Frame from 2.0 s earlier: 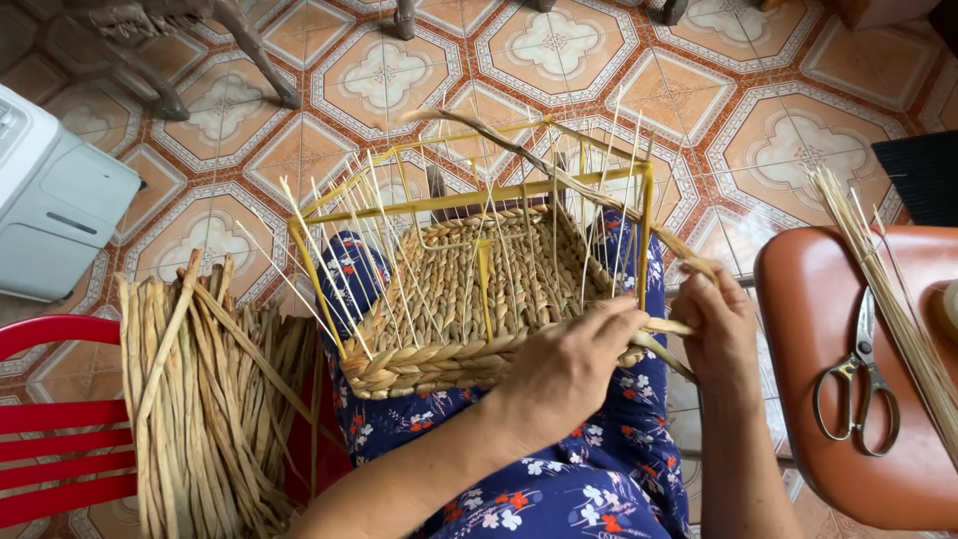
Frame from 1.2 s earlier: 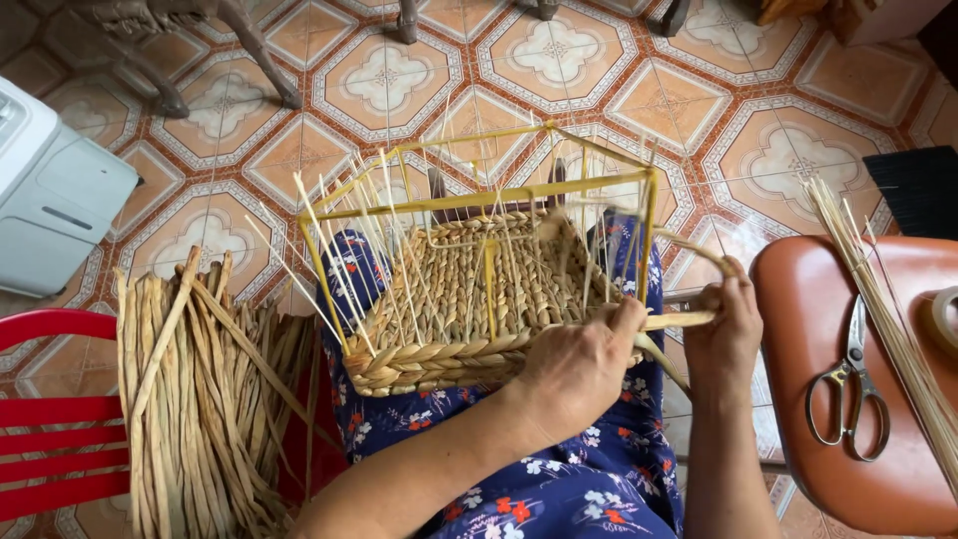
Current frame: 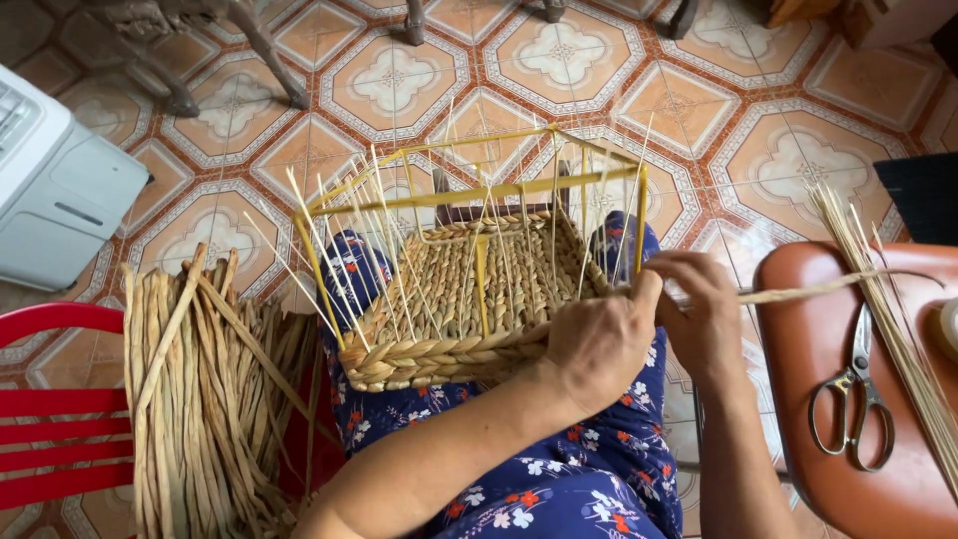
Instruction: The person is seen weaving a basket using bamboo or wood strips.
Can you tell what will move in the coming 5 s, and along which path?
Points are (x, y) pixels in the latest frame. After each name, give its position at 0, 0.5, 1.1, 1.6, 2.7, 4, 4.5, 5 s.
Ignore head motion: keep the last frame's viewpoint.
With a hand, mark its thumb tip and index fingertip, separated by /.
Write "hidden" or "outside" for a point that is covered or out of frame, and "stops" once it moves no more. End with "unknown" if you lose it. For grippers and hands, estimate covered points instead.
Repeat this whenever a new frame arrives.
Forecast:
woven basket with yellow wire frame: (479, 273) (419, 172) (549, 272) (544, 269) (544, 273) (551, 275) stops
left hand: (637, 296)/(636, 292) (423, 39)/(404, 42) (353, 296)/(359, 281) (362, 331)/(361, 316) (368, 316)/(372, 316) (380, 325)/(380, 320) (397, 321)/(406, 313) (383, 318)/(390, 305)
right hand: (644, 292)/(641, 270) (634, 304)/(632, 284) (733, 311)/(706, 296) (691, 310)/(701, 306) (416, 324)/(391, 292) (431, 328)/(423, 330) (430, 331)/(408, 304) (533, 347)/(517, 342)

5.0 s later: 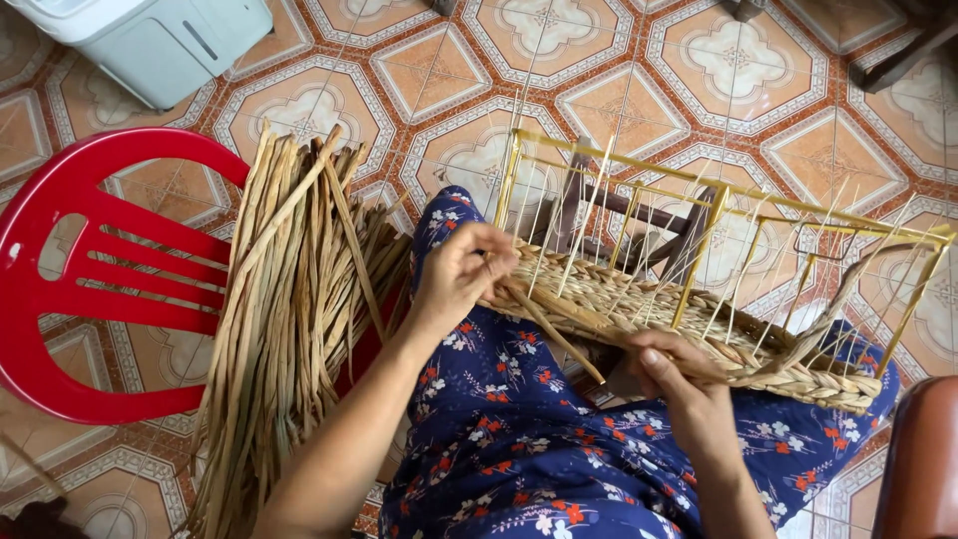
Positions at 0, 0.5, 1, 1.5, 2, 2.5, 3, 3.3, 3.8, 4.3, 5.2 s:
long dried weaving strand: hidden hidden hidden hidden hidden hidden hidden hidden (348, 292) (484, 320) (636, 399)
left hand: (517, 272)/(522, 260) (532, 267)/(525, 259) (539, 294)/(540, 290) (554, 297)/(553, 298) (549, 279)/(553, 287) (384, 288)/(355, 284) (387, 300)/(373, 290) (369, 326)/(368, 312) (328, 310)/(335, 301) (418, 416)/(424, 415) (545, 297)/(543, 276)
right hand: (648, 357)/(631, 344) (620, 403)/(604, 377) (589, 316)/(579, 278) (578, 308)/(583, 282) (592, 321)/(604, 319) (716, 457)/(698, 462) (697, 454)/(692, 422) (705, 448)/(699, 405) (609, 405)/(599, 369) (527, 324)/(506, 296) (842, 387)/(833, 358)

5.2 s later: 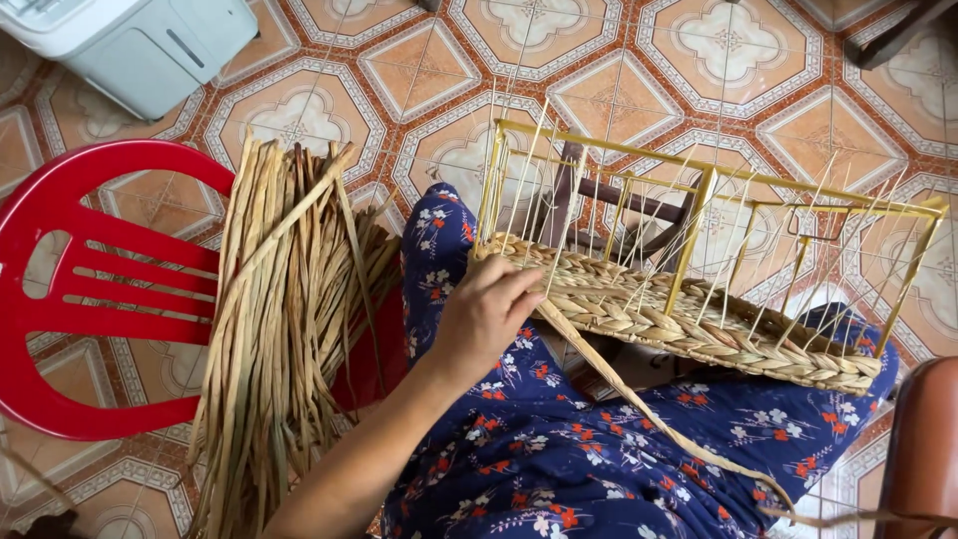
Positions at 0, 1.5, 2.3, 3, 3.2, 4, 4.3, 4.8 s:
long dried weaving strand: (636, 401) (719, 329) (724, 324) (674, 249) (714, 230) (720, 340) (713, 360) (748, 369)
left hand: (542, 299)/(539, 278) (567, 310)/(574, 295) (558, 303)/(552, 296) (572, 301)/(558, 300) (563, 303)/(562, 297) (580, 295)/(578, 293) (564, 301)/(553, 280) (589, 314)/(585, 299)
right hand: (849, 385)/(838, 354) (635, 328)/(630, 310) (601, 316)/(604, 319) (624, 301)/(605, 296) (636, 304)/(628, 263) (679, 338)/(691, 328) (747, 377)/(762, 378) (582, 355)/(611, 326)

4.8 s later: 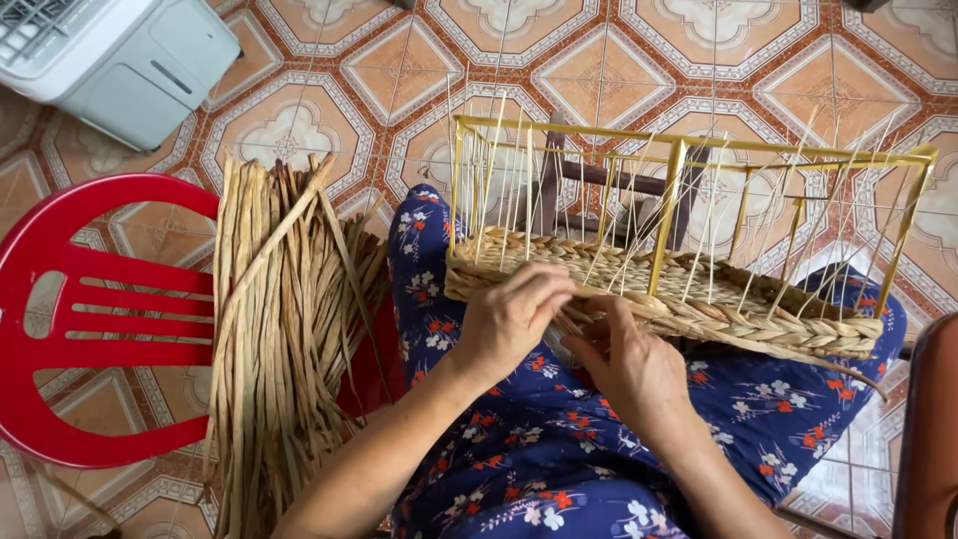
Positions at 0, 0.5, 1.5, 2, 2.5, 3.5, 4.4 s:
woven basket with yellow wire frame: (669, 250) (676, 262) (680, 258) (683, 258) (689, 253) (678, 250) (675, 246)
long dried weaving strand: (733, 343) (782, 365) (718, 179) (735, 207) (806, 258) (704, 351) (808, 443)
left hand: (571, 301)/(566, 287) (555, 283)/(561, 287) (559, 281)/(559, 281) (575, 275)/(573, 279) (579, 297)/(581, 291) (601, 309)/(607, 297) (582, 277)/(577, 276)
right hand: (569, 343)/(596, 311) (599, 312)/(603, 302) (647, 307)/(633, 265) (640, 305)/(623, 272) (617, 304)/(618, 294) (725, 367)/(689, 361) (635, 300)/(612, 284)

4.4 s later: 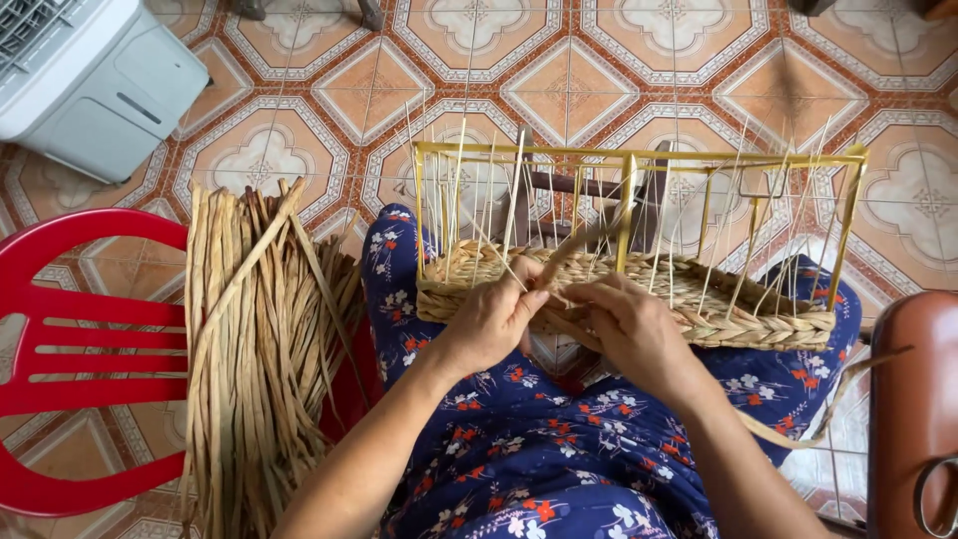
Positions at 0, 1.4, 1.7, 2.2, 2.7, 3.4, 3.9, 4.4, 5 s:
long dried weaving strand: (763, 431) (635, 381) (695, 309) (744, 215) (787, 335) (863, 440) stops
left hand: (543, 287)/(539, 286) (578, 290)/(554, 264) (578, 311)/(581, 300) (563, 295)/(564, 293) (580, 295)/(588, 296) (567, 284)/(567, 265) (602, 310)/(594, 305) (587, 295)/(593, 287) (551, 269)/(567, 247)
right hand: (596, 305)/(574, 291) (639, 397)/(637, 375) (710, 306)/(707, 291) (606, 278)/(600, 262) (649, 304)/(655, 274) (648, 387)/(618, 363) (623, 258)/(617, 249) (645, 257)/(626, 236) (674, 302)/(664, 282)

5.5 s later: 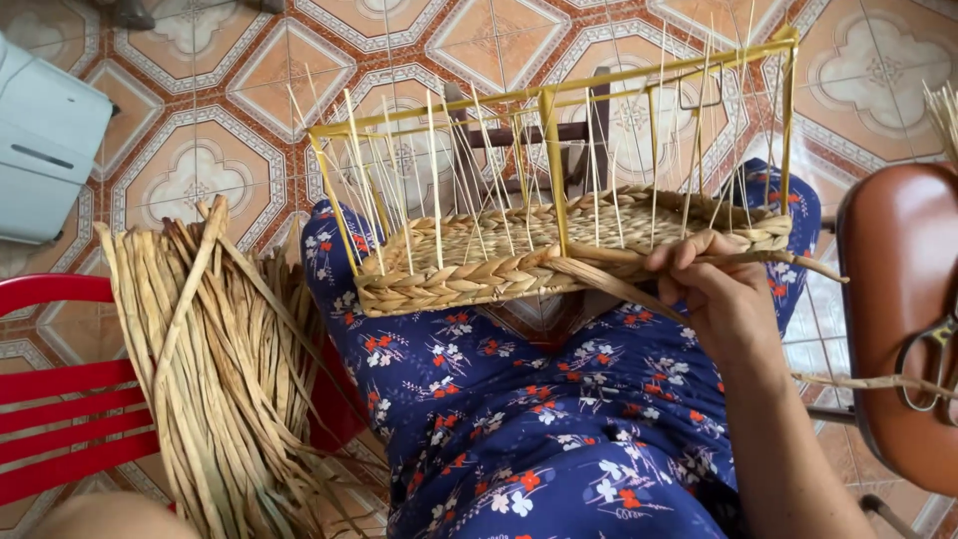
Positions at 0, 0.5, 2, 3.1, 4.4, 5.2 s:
woven basket with yellow wire frame: (566, 202) (568, 196) (545, 210) (546, 209) (539, 210) (536, 214)
long dried weaving strand: (801, 377) (801, 377) (704, 78) (755, 185) (855, 329) (855, 329)
right hand: (683, 260)/(685, 257) (697, 266)/(703, 268) (617, 265)/(599, 243) (642, 266)/(616, 252) (719, 297)/(694, 279) (644, 263)/(618, 253)

